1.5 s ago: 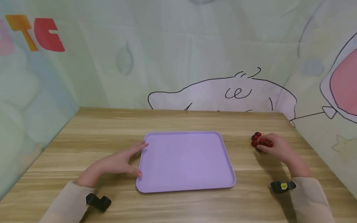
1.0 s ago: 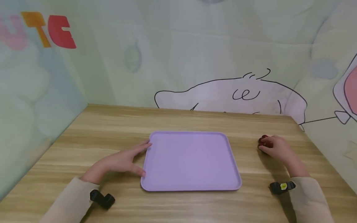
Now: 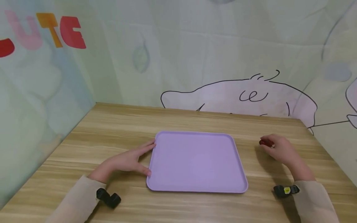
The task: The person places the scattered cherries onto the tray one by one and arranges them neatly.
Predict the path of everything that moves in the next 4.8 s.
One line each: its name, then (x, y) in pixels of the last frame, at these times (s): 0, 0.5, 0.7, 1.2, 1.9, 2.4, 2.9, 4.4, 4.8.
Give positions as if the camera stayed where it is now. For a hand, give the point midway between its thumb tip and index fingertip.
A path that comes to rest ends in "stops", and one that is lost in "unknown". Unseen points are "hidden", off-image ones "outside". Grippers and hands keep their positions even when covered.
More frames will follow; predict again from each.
dark red cherry: (262, 142) (243, 123) (231, 120) (209, 121) (178, 132) (168, 140) (167, 143) stops
right hand: (252, 142) (234, 124) (222, 122) (201, 123) (171, 134) (162, 140) (161, 143) (162, 141) (173, 133)

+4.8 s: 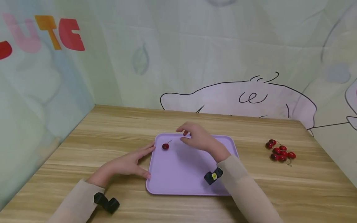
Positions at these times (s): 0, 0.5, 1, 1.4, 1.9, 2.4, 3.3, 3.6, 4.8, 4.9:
dark red cherry: (272, 142) (272, 142) (272, 142) (272, 142) (272, 142) (272, 142) (272, 141) (272, 135) (224, 117) (219, 116)
right hand: (172, 135) (201, 126) (237, 121) (258, 123) (261, 134) (264, 139) (264, 139) (262, 133) (215, 118) (210, 118)

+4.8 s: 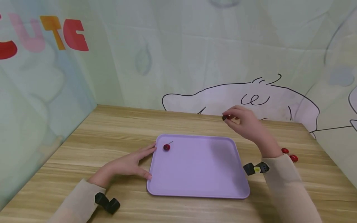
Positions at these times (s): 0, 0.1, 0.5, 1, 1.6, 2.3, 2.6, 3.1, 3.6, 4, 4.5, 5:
dark red cherry: (226, 118) (221, 117) (202, 123) (189, 131) (179, 142) (178, 146) stops
right hand: (217, 119) (212, 119) (193, 125) (180, 133) (171, 142) (171, 146) (170, 146) (171, 145) (182, 137) (203, 128) (243, 121) (275, 131)

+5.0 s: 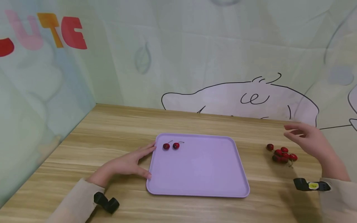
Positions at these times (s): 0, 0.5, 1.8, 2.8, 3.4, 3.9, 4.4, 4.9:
bright red cherry: (293, 157) (293, 157) (298, 155) (278, 133) (254, 128) (226, 127) (207, 131) (195, 137)
right hand: (275, 130) (287, 145) (289, 151) (267, 132) (243, 127) (217, 127) (199, 131) (187, 137)

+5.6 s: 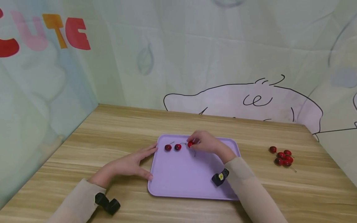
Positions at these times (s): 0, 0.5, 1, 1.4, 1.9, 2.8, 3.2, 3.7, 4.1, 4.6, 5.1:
dark red cherry: (273, 150) (273, 150) (273, 150) (273, 150) (273, 150) (273, 150) (273, 148) (272, 149) (271, 144) (261, 136) (242, 132)
right hand: (182, 144) (181, 145) (182, 145) (194, 137) (224, 132) (261, 142) (262, 145) (262, 146) (261, 142) (250, 134) (232, 131)

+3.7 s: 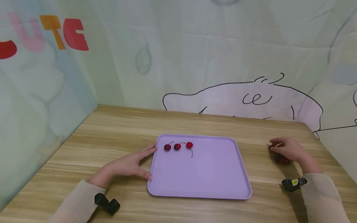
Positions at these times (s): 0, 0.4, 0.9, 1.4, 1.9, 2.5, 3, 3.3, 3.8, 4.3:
dark red cherry: (272, 147) (271, 143) (260, 134) (241, 131) (222, 133) (204, 137) (201, 140) (200, 141) (200, 143) (199, 145)
right hand: (262, 145) (261, 141) (249, 133) (231, 130) (213, 133) (196, 137) (192, 140) (191, 141) stops

